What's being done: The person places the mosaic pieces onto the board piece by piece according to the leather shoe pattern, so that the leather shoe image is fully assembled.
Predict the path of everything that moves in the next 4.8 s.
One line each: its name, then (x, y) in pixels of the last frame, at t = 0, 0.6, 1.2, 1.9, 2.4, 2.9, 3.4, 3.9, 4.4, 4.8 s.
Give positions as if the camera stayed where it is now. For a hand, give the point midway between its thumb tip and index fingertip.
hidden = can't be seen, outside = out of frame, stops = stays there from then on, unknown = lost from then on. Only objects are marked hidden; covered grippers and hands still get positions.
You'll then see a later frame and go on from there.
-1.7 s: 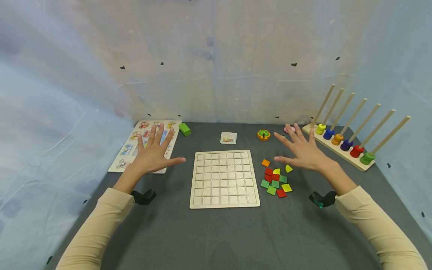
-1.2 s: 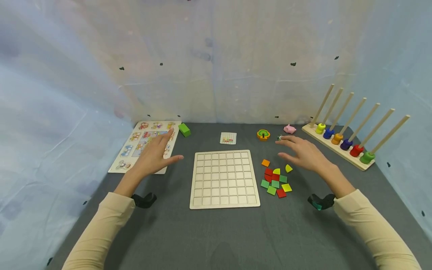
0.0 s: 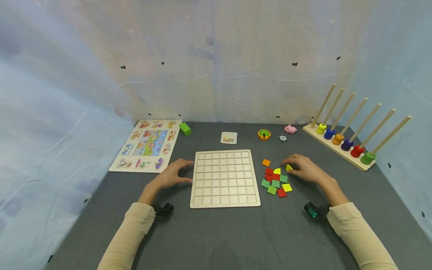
yellow quarter-circle tile: (289, 168) (290, 169) (262, 166) (219, 171) (208, 174) stops
right hand: (283, 168) (284, 170) (259, 166) (217, 169) (205, 171) (203, 175) (208, 172) (238, 167) (265, 166) (273, 169)

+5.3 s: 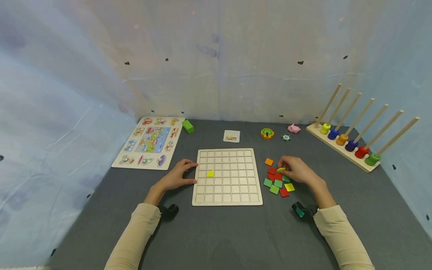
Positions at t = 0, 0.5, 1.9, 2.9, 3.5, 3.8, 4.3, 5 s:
yellow quarter-circle tile: (281, 170) (261, 165) (226, 175) stops
orange square tile: (269, 162) (269, 162) (269, 162) (269, 162) (269, 162) (269, 161) (259, 160) (220, 176)
right hand: (277, 170) (257, 166) (221, 172) (242, 164) (262, 160) (264, 162) (256, 161) (216, 177)

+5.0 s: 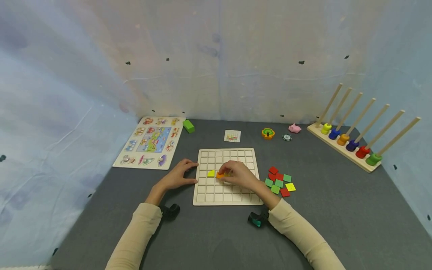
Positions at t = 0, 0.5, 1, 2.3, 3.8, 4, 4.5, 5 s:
orange square tile: (221, 175) (211, 181) stops
yellow square tile: (290, 187) (290, 187) (290, 187) (290, 187) (291, 185) (282, 180) (248, 180) (227, 180)
right hand: (217, 177) (209, 185) (208, 184) (252, 174) (287, 186) (280, 182) (245, 181) (223, 181)

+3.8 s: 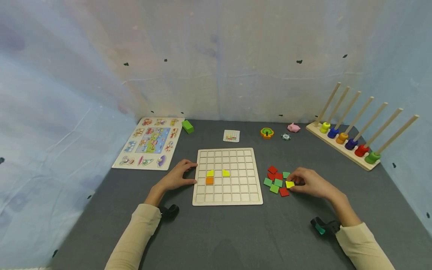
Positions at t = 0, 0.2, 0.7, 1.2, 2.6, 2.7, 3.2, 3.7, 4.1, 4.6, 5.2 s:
yellow square tile: (290, 184) (281, 179) (247, 180) (226, 180) (218, 181) stops
green square tile: (286, 175) (286, 175) (286, 175) (286, 175) (286, 175) (286, 175) (286, 175) (286, 175) (286, 175) (283, 170) (243, 171)
right hand: (286, 186) (279, 181) (244, 181) (223, 181) (226, 177) (231, 176) (257, 174) (277, 177) (282, 177) (279, 170) (240, 173)

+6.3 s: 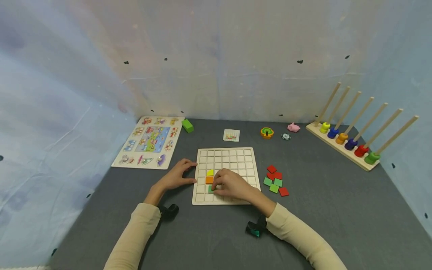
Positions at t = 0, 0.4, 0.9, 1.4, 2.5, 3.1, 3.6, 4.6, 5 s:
red square tile: (271, 169) (271, 169) (271, 169) hidden (271, 169) (260, 167) (235, 177) (218, 189) (217, 188)
right hand: (210, 193) (207, 192) (213, 183) (242, 174) (265, 168) (254, 168) (229, 179) (217, 192) (216, 191)

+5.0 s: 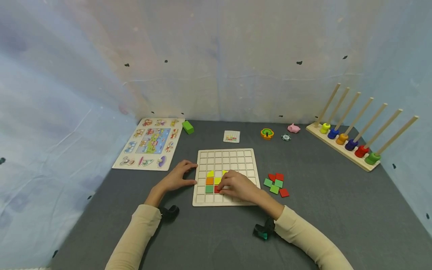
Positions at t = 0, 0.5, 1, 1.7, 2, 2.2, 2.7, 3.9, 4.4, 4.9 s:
red square tile: (279, 177) (279, 177) (279, 177) (279, 177) (279, 177) (279, 177) (281, 174) (228, 189) stops
right hand: (216, 192) (233, 177) (258, 171) (274, 173) (277, 176) (277, 176) (277, 174) (226, 192) (224, 193) (227, 185)

